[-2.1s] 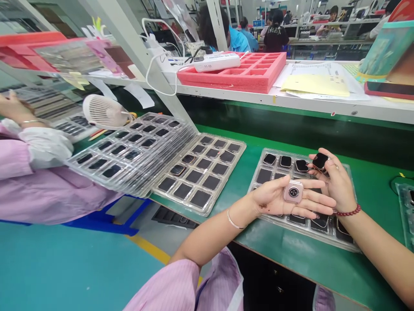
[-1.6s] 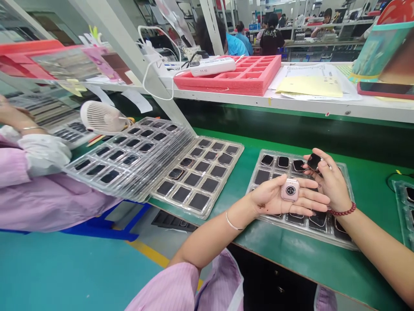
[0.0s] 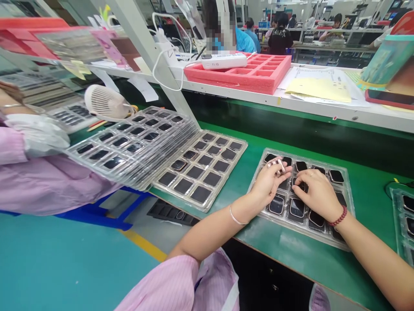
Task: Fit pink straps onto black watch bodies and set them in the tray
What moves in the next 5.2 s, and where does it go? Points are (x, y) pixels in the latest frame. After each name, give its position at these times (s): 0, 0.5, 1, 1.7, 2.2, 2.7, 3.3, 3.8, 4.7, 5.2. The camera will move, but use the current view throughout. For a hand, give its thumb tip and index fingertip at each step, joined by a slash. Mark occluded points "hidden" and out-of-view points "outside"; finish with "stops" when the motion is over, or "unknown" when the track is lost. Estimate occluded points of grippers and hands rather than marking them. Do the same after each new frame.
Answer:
pink smartwatch body with black screen: (302, 185) (308, 172) (319, 172) stops
pink smartwatch body with black screen: (278, 165) (283, 167) (286, 176) (274, 176) (267, 176) stops
stack of pink smartwatch bodies: hidden hidden hidden hidden hidden (338, 178) (343, 198) stops
left hand: (283, 164)/(283, 160) (293, 171)/(290, 162) (300, 189)/(295, 173) (278, 172)/(274, 168) (266, 167)/(268, 170) (256, 181)/(260, 180) (265, 177)/(266, 174) (266, 171)/(267, 170) (280, 204)/(280, 201) (282, 213)/(283, 209)
right hand: (295, 185)/(298, 186) (307, 177)/(307, 166) (318, 201)/(315, 193) (334, 188)/(329, 182) (344, 177)/(338, 171) (340, 178)/(343, 177) (341, 197)/(334, 193) (341, 199)/(333, 193) (343, 197)/(332, 193) (346, 197)/(335, 191)

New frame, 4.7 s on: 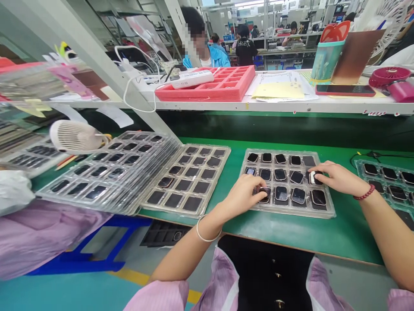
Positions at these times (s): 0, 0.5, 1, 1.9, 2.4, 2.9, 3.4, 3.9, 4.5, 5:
stack of pink smartwatch bodies: (315, 177) (314, 177) (270, 165) (271, 174) (272, 178) (272, 183) (274, 180) (268, 179) (269, 180) (272, 175)
left hand: (263, 193)/(263, 190) (266, 200)/(267, 197) (262, 153)/(275, 160) (265, 162)/(276, 162) (265, 165)/(278, 176) unknown
right hand: (315, 175)/(307, 174) (315, 174)/(308, 171) (269, 163)/(272, 159) (260, 181)/(263, 155) (261, 186)/(261, 158) (262, 198)/(264, 158) (262, 189)/(263, 155) (261, 187)/(258, 158) (261, 186)/(259, 173) (263, 184)/(262, 170)

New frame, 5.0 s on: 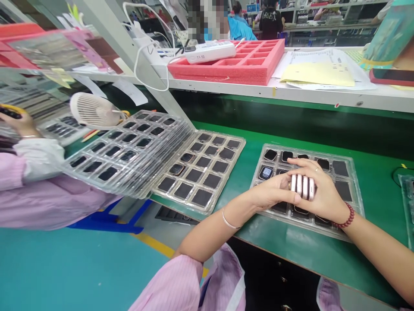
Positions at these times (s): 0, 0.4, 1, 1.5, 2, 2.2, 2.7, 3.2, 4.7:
stack of pink smartwatch bodies: (301, 187) (301, 189) (301, 189) (303, 188) (300, 188) (300, 188) (299, 187) (297, 186) (297, 196)
left hand: (307, 202)/(314, 183) (305, 207)/(310, 185) (305, 208)/(312, 184) (306, 205)/(314, 183) (310, 208)/(311, 192) (310, 207)/(309, 192) (313, 210)/(310, 193) (311, 202)/(308, 193) (315, 209)/(314, 185)
right hand: (287, 195)/(288, 176) (285, 200)/(287, 177) (286, 199)/(287, 176) (286, 199)/(289, 176) (287, 197)/(287, 177) (287, 197)/(287, 177) (286, 197)/(288, 177) (286, 194)/(286, 178) (317, 183)/(282, 186)

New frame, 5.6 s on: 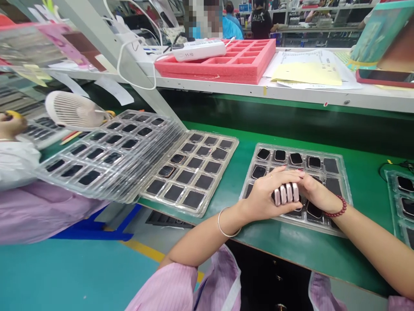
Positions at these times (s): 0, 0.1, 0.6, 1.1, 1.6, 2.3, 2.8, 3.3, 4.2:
stack of pink smartwatch bodies: (286, 194) (286, 194) (289, 199) (296, 198) (291, 187) (289, 186) (286, 188) (287, 191) (291, 202)
left hand: (306, 212)/(304, 182) (306, 211)/(304, 182) (303, 208)/(307, 187) (301, 206)/(306, 191) (301, 209)/(288, 154) (302, 202)/(303, 180) (301, 202)/(301, 187) (304, 209)/(298, 188) (303, 206)/(310, 190)
right hand: (304, 179)/(274, 188) (304, 181)/(273, 186) (293, 209)/(270, 191) (283, 219)/(269, 191) (277, 195)/(279, 175) (280, 190)/(279, 174) (282, 187)/(277, 175) (288, 182)/(285, 161) (295, 174)/(313, 146)

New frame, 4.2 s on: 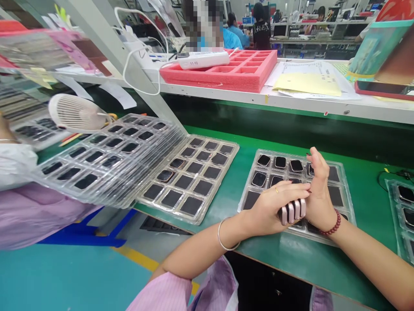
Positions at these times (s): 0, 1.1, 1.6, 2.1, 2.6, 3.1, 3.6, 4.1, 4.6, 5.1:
stack of pink smartwatch bodies: (292, 212) (283, 193) (280, 186) (289, 194) (289, 199) (287, 195) (287, 195) (284, 187) (287, 188) (289, 198)
left hand: (305, 216)/(312, 199) (286, 197)/(306, 189) (287, 179)/(294, 183) (293, 198)/(308, 191) (291, 204)/(311, 194) (292, 199)/(307, 194) (290, 202)/(306, 197) (292, 184)/(298, 180) (292, 181)/(302, 182) (294, 193)/(307, 189)
right hand: (297, 182)/(316, 155) (288, 207)/(317, 176) (286, 190)/(282, 178) (337, 163)/(334, 164) (333, 169)/(329, 168) (295, 210)/(296, 191) (294, 208)/(292, 190) (335, 175)/(328, 175) (333, 185)/(333, 191) (294, 211)/(294, 192)

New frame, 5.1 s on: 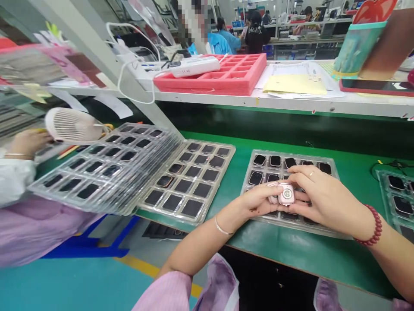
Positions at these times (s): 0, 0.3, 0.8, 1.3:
stack of pink smartwatch bodies: (282, 194) (283, 194) (282, 193) (261, 176)
left hand: (285, 188)/(299, 184) (282, 189)/(302, 184) (283, 191)/(298, 182) (264, 160)/(275, 161)
right hand: (287, 205)/(286, 187) (291, 203)/(285, 186) (289, 202)/(281, 183) (279, 193)/(276, 196)

